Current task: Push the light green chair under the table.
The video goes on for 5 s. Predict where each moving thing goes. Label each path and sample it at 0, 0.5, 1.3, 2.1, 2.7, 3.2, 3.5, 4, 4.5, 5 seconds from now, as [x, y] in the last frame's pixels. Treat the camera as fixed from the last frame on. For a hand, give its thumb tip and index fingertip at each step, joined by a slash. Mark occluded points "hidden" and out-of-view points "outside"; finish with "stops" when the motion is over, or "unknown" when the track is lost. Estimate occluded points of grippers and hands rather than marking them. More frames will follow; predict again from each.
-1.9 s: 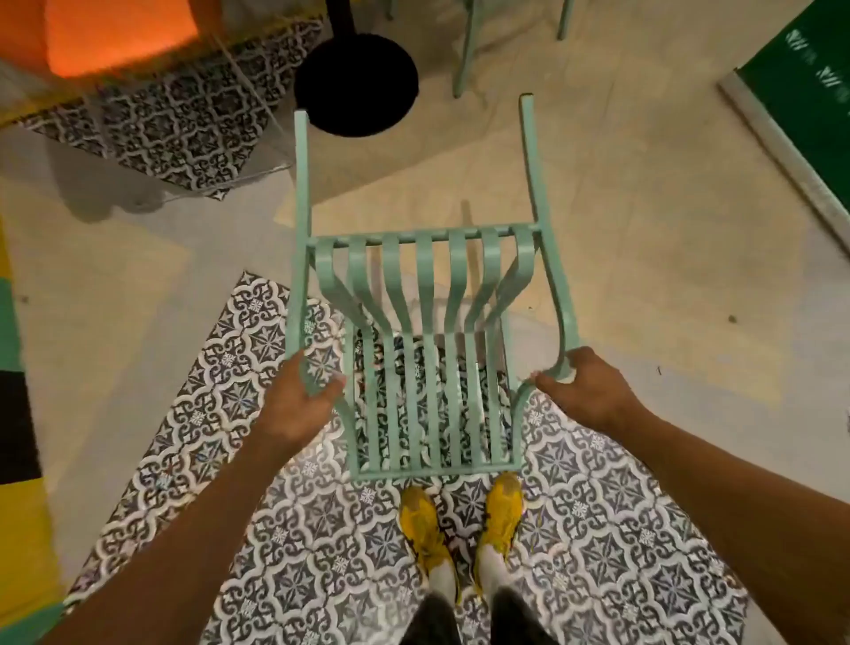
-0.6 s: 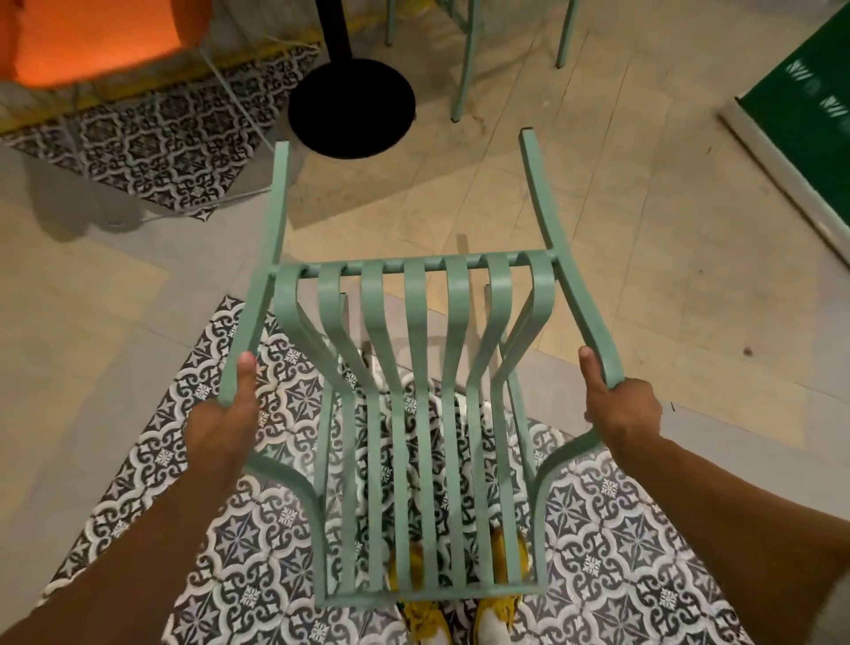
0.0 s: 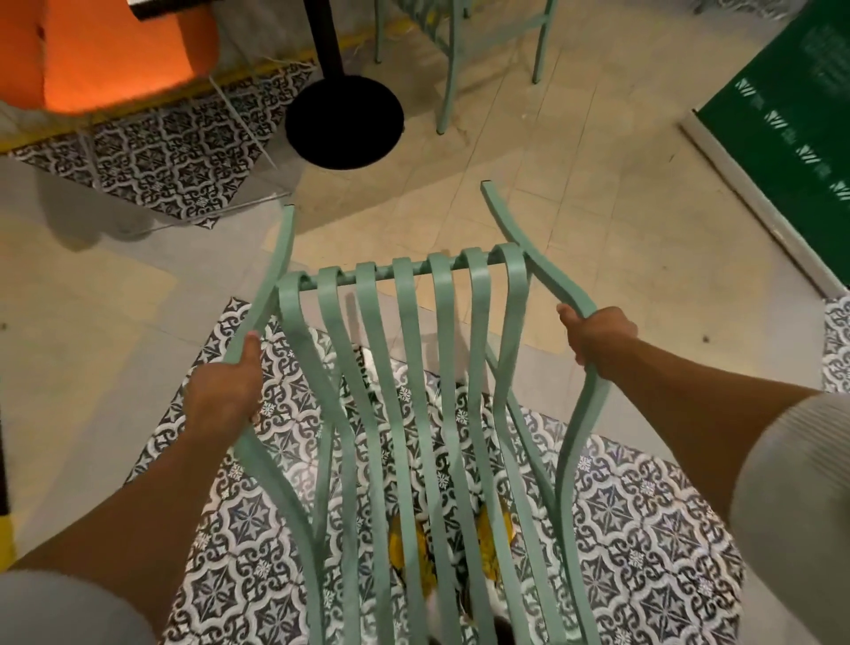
light green slatted metal chair: [414, 419] [418, 411] [413, 399] [421, 455] [418, 441] [424, 431] [417, 410] [418, 394] [415, 429] [417, 401]
left hand: [256, 327]/[246, 393] [254, 303]/[240, 366] [284, 383]/[292, 414] [275, 460]/[278, 480] [284, 413]/[279, 429] [284, 426]/[269, 452] [281, 433]/[263, 431] [299, 439]/[288, 405] [448, 605]/[391, 540] [419, 534]/[394, 500]
right hand: [557, 305]/[582, 337] [567, 363]/[564, 389] [551, 388]/[553, 404] [568, 414]/[577, 423] [564, 405]/[584, 426] [568, 392]/[588, 411] [559, 369]/[581, 378] [555, 387]/[561, 363] [483, 526]/[527, 506] [521, 508]/[555, 473]

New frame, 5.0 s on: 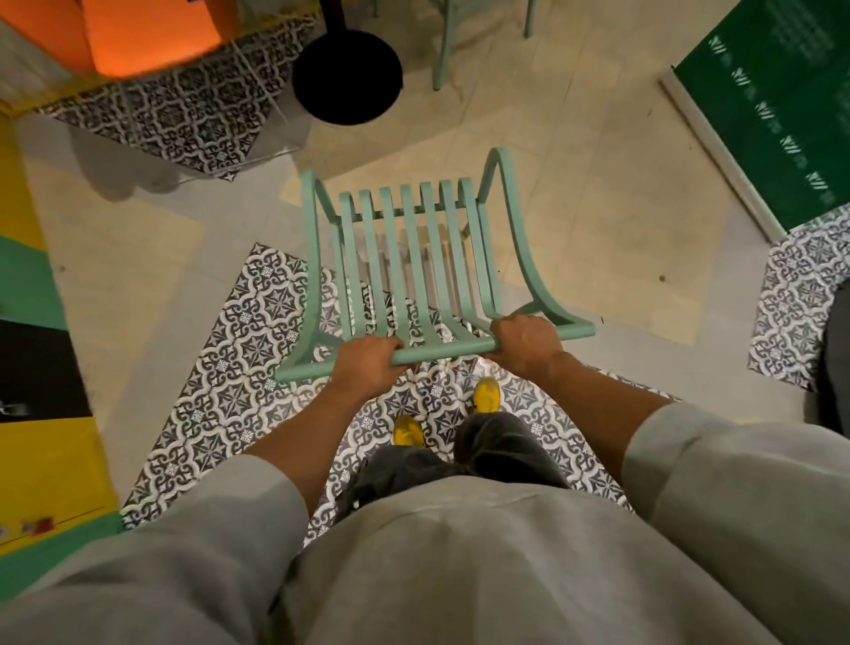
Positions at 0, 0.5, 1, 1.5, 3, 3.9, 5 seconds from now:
light green slatted metal chair: [414, 286] [419, 260] [427, 230] [418, 189] [385, 98] [374, 81] [378, 67]
left hand: [416, 360]/[401, 348] [424, 318]/[419, 303] [444, 269]/[436, 257] [423, 207]/[423, 197] [381, 65]/[381, 56] [371, 49]/[361, 44] outside
right hand: [477, 348]/[501, 332] [507, 297]/[516, 287] [521, 240]/[529, 230] [497, 172]/[508, 166] [448, 30]/[463, 28] [443, 19]/[455, 15] outside

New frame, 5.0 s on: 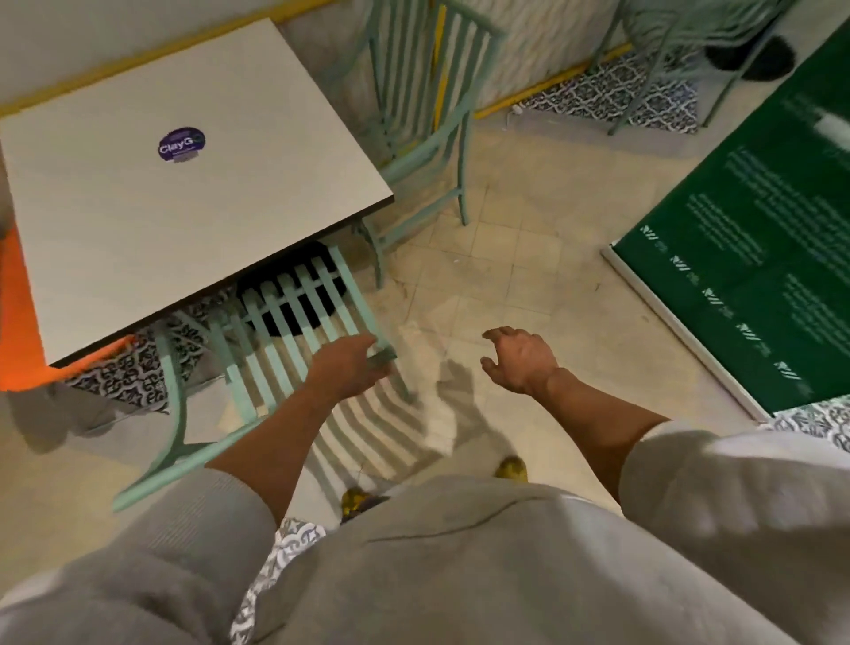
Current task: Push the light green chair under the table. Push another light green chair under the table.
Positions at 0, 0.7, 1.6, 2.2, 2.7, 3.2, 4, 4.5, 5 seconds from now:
light green slatted metal chair: [405, 126] [405, 126] [405, 126] [405, 126] [405, 126] [402, 117] [396, 142] [397, 148] [382, 161]
left hand: [397, 362]/[376, 335] [554, 304]/[513, 286] [546, 130]/[506, 141] [529, 37]/[495, 63] outside/[464, 22] [476, 16]/[456, 36] [471, 26]/[456, 35] [473, 31]/[455, 37] [456, 37]/[442, 44]
right hand: [482, 358]/[488, 332] [605, 314]/[618, 291] [573, 122]/[572, 116] [538, 12]/[525, 12] outside outside outside outside/[425, 1] outside

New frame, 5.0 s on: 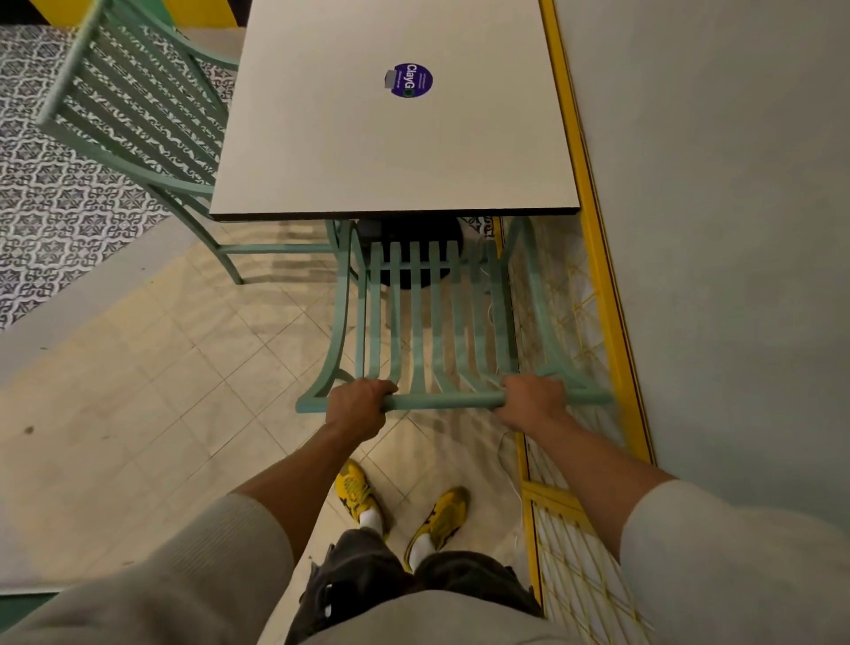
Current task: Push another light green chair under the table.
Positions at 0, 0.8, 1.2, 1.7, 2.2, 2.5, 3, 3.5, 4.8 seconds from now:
light green slatted metal chair: [157, 133] [157, 133] [157, 133] [157, 133] [157, 133] [157, 133] [157, 133] [157, 133] [197, 116]
light green slatted metal chair: [441, 339] [444, 331] [441, 316] stops
left hand: [381, 402]/[393, 382] [389, 393]/[393, 372] [378, 406]/[373, 367] [239, 399]/[217, 347] [24, 321]/[15, 273] outside outside outside [99, 22]/[120, 33]
right hand: [487, 406]/[507, 397] [487, 394]/[509, 386] [448, 406]/[470, 379] [276, 377]/[313, 330] [91, 296]/[141, 255] [42, 228]/[94, 197] outside/[55, 98] outside/[73, 72] [72, 93]/[89, 106]

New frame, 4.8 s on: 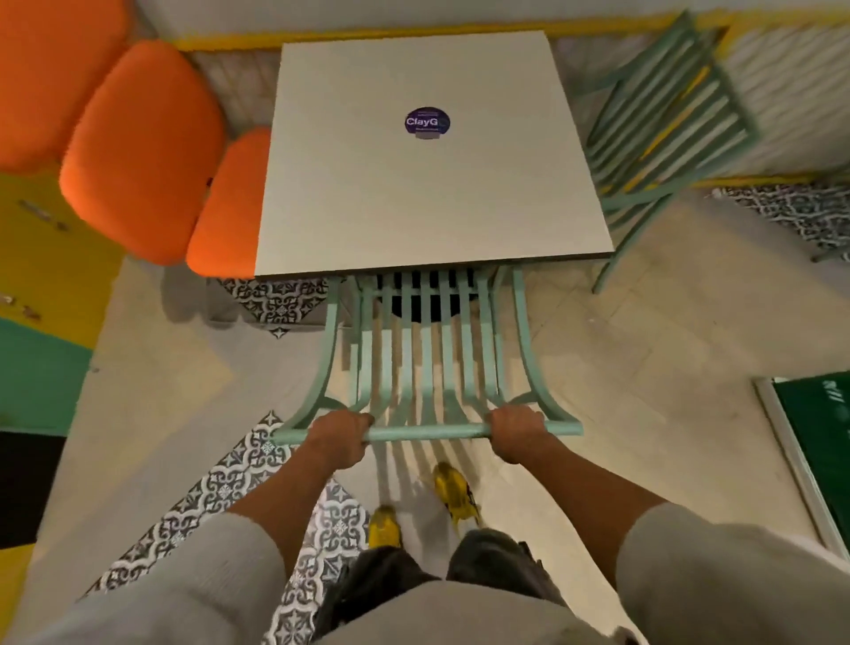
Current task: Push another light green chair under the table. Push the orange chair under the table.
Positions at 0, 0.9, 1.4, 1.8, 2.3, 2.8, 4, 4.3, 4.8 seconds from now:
light green slatted metal chair: [425, 366] [433, 373] [433, 372] [180, 212] stops
orange padded chair: [179, 180] [179, 180] [179, 180] [179, 180] [179, 180] [179, 180] [179, 180] [179, 180] [184, 160]
left hand: [364, 436]/[365, 420] [368, 444]/[373, 432] [390, 464]/[378, 430] [365, 446]/[334, 407] [168, 465]/[135, 425] outside outside outside outside
right hand: [498, 431]/[499, 422] [509, 444]/[510, 428] [495, 450]/[504, 424] [415, 422]/[441, 374] [197, 423]/[243, 373] outside outside outside outside

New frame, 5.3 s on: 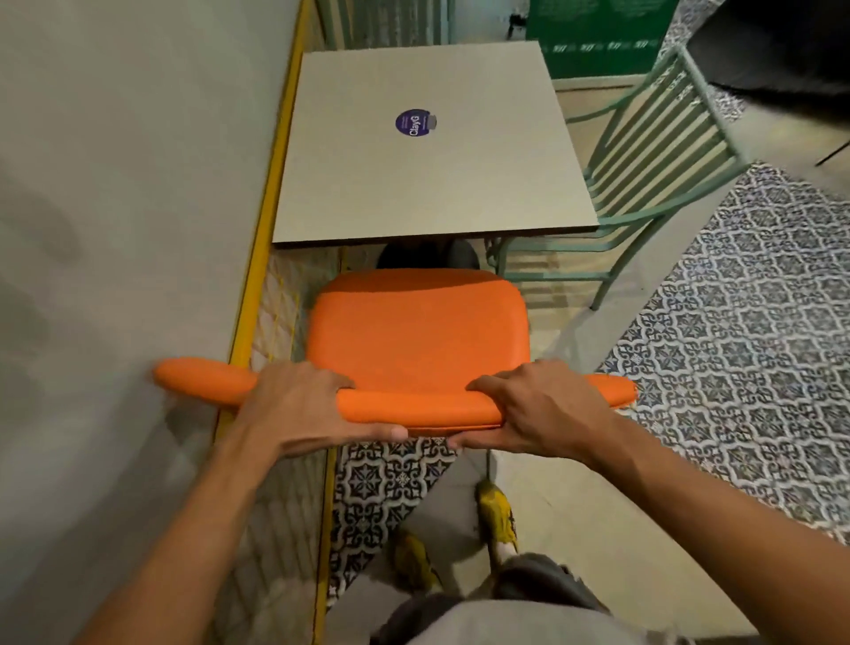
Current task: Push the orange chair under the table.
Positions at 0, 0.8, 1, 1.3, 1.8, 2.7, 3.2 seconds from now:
orange padded chair: [414, 372] [407, 367] [409, 362] [405, 347] stops
left hand: [396, 434]/[344, 409] [346, 447]/[292, 408] [350, 436]/[290, 405] [350, 413]/[290, 389] [344, 406]/[279, 387] [340, 414]/[292, 381] [347, 415]/[306, 375]
right hand: [454, 442]/[478, 395] [469, 429]/[516, 393] [469, 418]/[520, 384] [466, 397]/[521, 369] [462, 399]/[513, 367] [456, 404]/[519, 378] [457, 405]/[508, 373]

